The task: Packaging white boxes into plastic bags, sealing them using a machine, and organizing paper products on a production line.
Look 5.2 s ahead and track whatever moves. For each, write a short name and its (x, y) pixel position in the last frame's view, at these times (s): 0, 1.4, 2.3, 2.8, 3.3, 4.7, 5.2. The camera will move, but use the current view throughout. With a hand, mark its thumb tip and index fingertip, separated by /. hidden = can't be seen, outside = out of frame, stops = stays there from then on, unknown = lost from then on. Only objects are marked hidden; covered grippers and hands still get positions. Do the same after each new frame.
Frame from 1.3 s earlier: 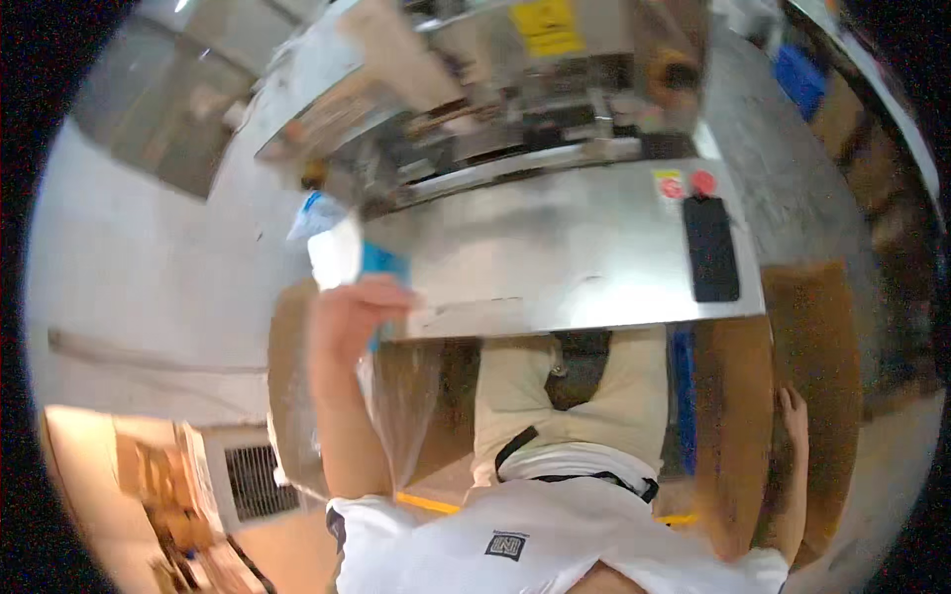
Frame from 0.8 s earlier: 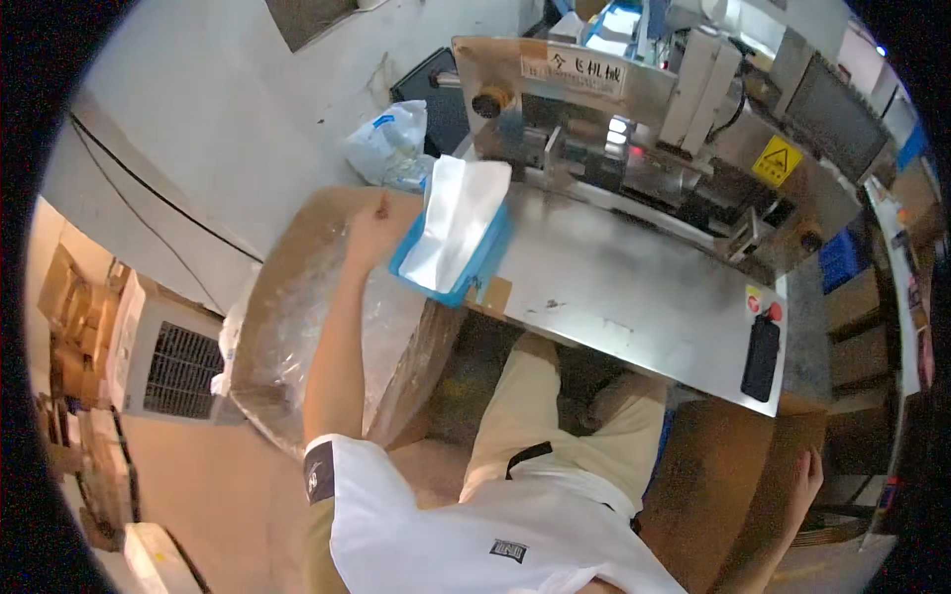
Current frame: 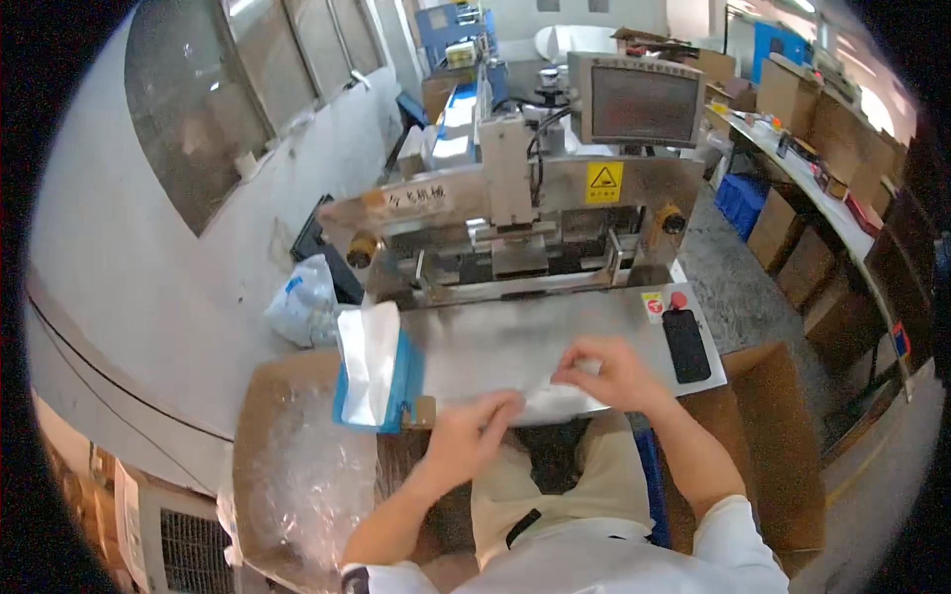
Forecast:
clear plastic bag: (547, 401) (525, 352) (519, 302) (524, 319) (525, 313) hidden hidden
left hand: (514, 409)/(519, 397) (498, 337)/(493, 341) (503, 271)/(501, 259) (552, 376)/(527, 352) (553, 376)/(529, 351) (500, 322)/(476, 318) (513, 322)/(497, 309)
right hand: (565, 389)/(560, 369) (566, 333)/(568, 331) (548, 262)/(552, 263) (532, 283)/(532, 263) (534, 273)/(536, 259) (565, 312)/(573, 297) (558, 317)/(565, 289)

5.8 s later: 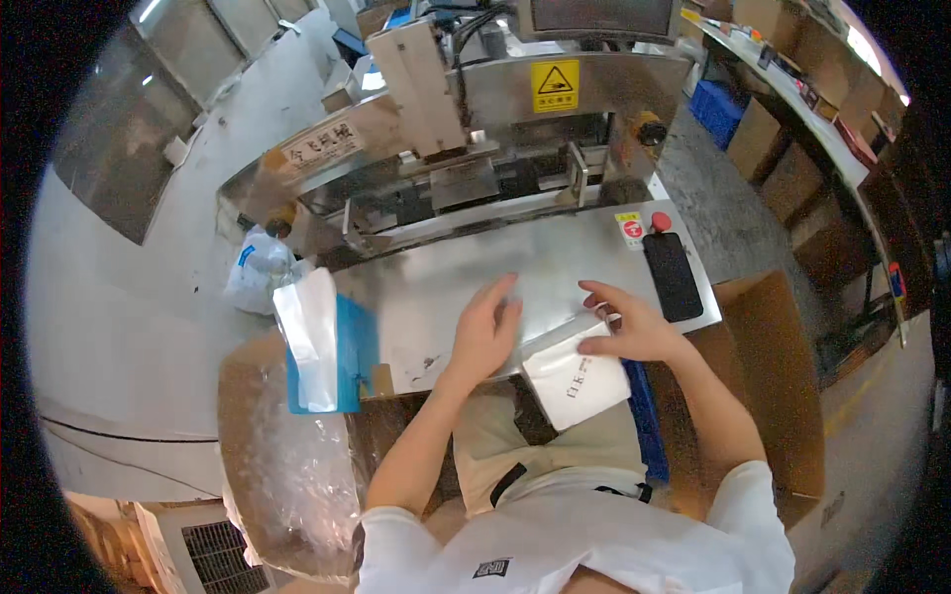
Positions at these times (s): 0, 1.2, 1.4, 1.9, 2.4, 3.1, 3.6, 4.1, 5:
white tissue pack: (576, 374) (713, 487) (666, 480) (703, 479) hidden hidden hidden hidden hidden
clear plastic bag: hidden hidden hidden hidden hidden (285, 296) (522, 395) (534, 395) (501, 325)
left hand: (521, 315)/(520, 282) (564, 321)/(550, 296) (556, 315)/(543, 285) (575, 337)/(568, 315) (256, 427)/(262, 425) (283, 308)/(283, 300) (493, 396)/(495, 396) (525, 404)/(527, 384) (460, 322)/(458, 323)
right hand: (589, 350)/(589, 282) (721, 484)/(724, 491) (661, 498)/(666, 494) (706, 433)/(709, 424) (750, 397)/(753, 385) (723, 318)/(721, 286) (551, 362)/(550, 355) (556, 406)/(559, 392) (550, 305)/(550, 304)

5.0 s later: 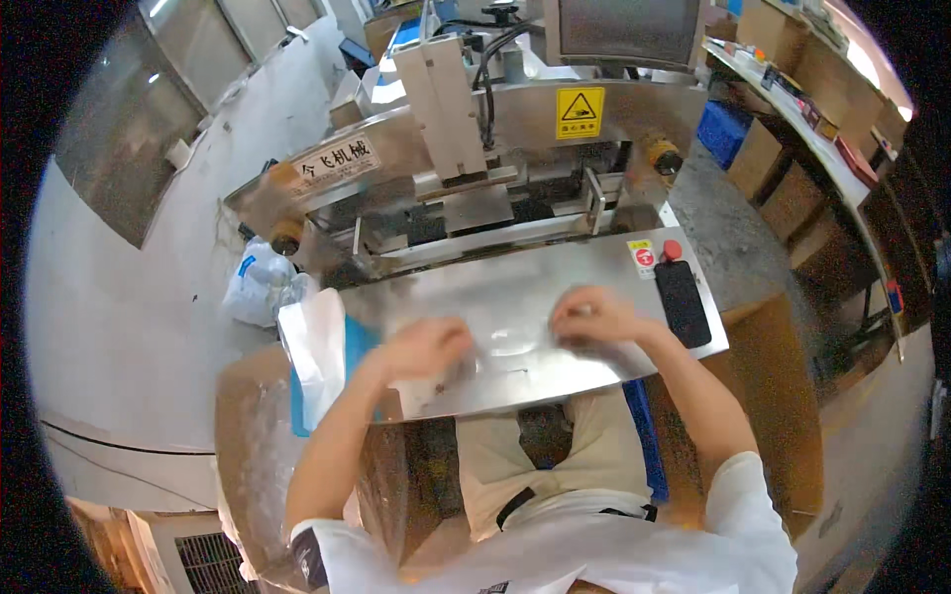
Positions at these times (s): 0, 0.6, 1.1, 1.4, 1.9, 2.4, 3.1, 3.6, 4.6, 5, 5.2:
clear plastic bag: (513, 349) (508, 275) (513, 265) (495, 275) (488, 271) (486, 270) hidden hidden hidden hidden hidden
white tissue pack: hidden hidden hidden hidden hidden hidden (484, 274) (484, 274) (567, 341) (789, 384) (795, 439)
left hand: (471, 345)/(468, 345) (479, 231)/(464, 228) (462, 181)/(481, 201) (496, 224)/(491, 233) (532, 349)/(498, 323) (533, 346)/(496, 319) (522, 340)/(456, 317) (495, 332)/(443, 314) (536, 368)/(529, 307) (527, 260)/(509, 266) (505, 250)/(493, 242)
right hand: (563, 331)/(562, 329) (541, 225)/(544, 223) (553, 208)/(556, 204) (503, 241)/(506, 224) (492, 238)/(490, 209) (487, 224)/(492, 193) (500, 226)/(508, 193) (536, 280)/(547, 251) (596, 379)/(592, 296) (800, 404)/(835, 355) (793, 451)/(826, 420)

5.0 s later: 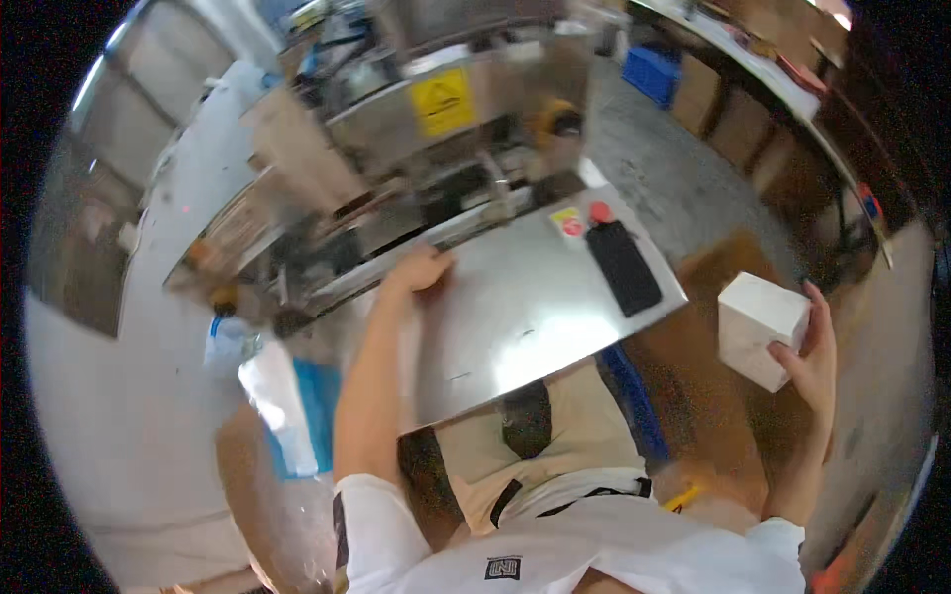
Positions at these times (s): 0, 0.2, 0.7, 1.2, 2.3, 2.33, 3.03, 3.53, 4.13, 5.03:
white tissue pack: (761, 330) (787, 379) (710, 461) (699, 458) (747, 445) (746, 443) hidden hidden hidden hidden
clear plastic bag: hidden hidden hidden hidden hidden hidden hidden hidden (326, 374) (501, 427)
left hand: (458, 259)/(444, 268) (433, 255)/(423, 249) (527, 332)/(513, 303) (525, 332)/(511, 302) (524, 334)/(510, 307) (525, 333)/(510, 305) (276, 401)/(275, 394) (285, 388)/(264, 385) (355, 411)/(356, 397) (500, 435)/(498, 412)
right hand: (780, 349)/(811, 286) (788, 391)/(819, 351) (723, 470)/(730, 462) (712, 451)/(717, 449) (734, 444)/(745, 428) (730, 450)/(736, 437) (709, 384)/(705, 368) (720, 386)/(717, 378) (631, 369)/(645, 313) (522, 428)/(529, 414)

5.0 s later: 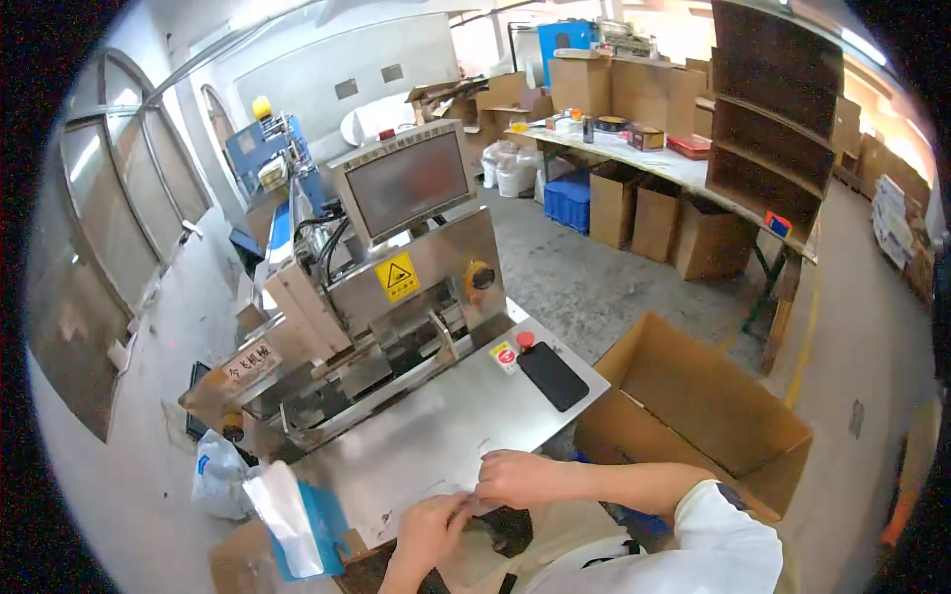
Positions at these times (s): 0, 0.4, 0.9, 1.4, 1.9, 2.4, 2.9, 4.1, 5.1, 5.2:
clear plastic bag: (475, 508) (472, 530) (400, 436) (381, 427) (391, 422) (390, 421) hidden hidden hidden hidden
white tissue pack: hidden hidden hidden hidden hidden hidden (388, 420) (397, 433) (664, 353) (660, 357)
left hand: (475, 513)/(470, 497) (438, 532)/(440, 528) (367, 427)/(370, 429) (352, 388)/(347, 381) (455, 465)/(421, 452) (454, 467)/(420, 456) (426, 468)/(381, 466) (394, 440)/(376, 441) (401, 415)/(387, 413) (386, 415)/(372, 418)
right hand: (493, 505)/(496, 495) (522, 510)/(524, 502) (419, 405)/(424, 405) (382, 393)/(375, 380) (392, 391)/(383, 371) (382, 383)/(376, 365) (383, 374)/(380, 358) (425, 428)/(424, 402) (688, 376)/(690, 337) (680, 381)/(686, 343)

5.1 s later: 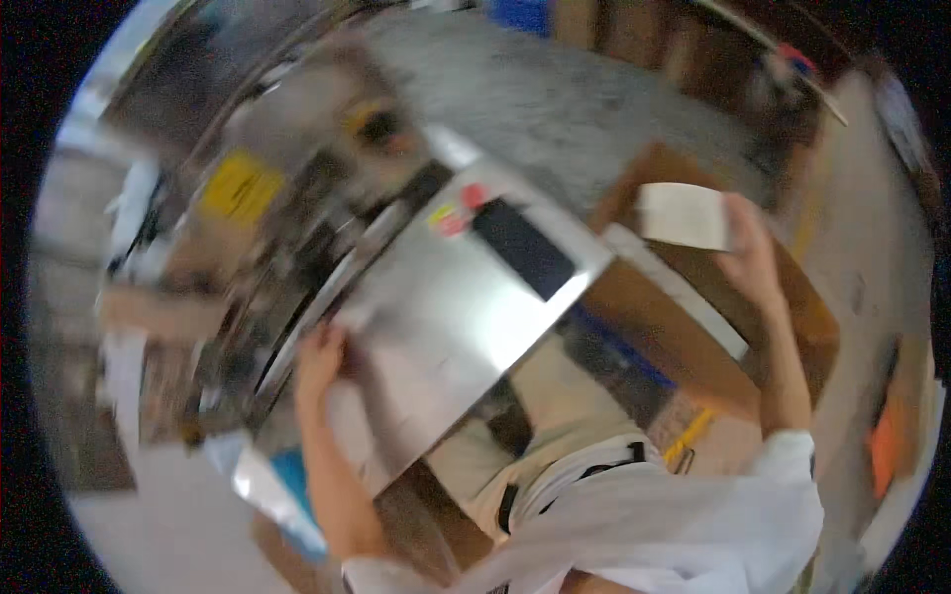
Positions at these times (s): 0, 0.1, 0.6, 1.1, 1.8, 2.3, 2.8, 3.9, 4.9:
white tissue pack: (685, 217) (677, 218) (666, 270) (607, 283) (602, 282) (595, 282) (604, 256) hidden hidden
clear plastic bag: hidden hidden hidden hidden hidden hidden hidden (317, 495) (440, 485)
left hand: (339, 335)/(327, 332) (324, 341)/(313, 345) (350, 385)/(330, 371) (400, 386)/(373, 370) (396, 390)/(369, 371) (398, 388)/(371, 369) outside (329, 515)/(325, 500) (407, 504)/(408, 496)
right hand: (714, 248)/(722, 196) (701, 250)/(713, 201) (670, 282)/(671, 253) (618, 286)/(617, 266) (609, 280)/(616, 293) (609, 316)/(616, 319) (666, 288)/(669, 277) (415, 428)/(360, 387) (474, 455)/(469, 447)

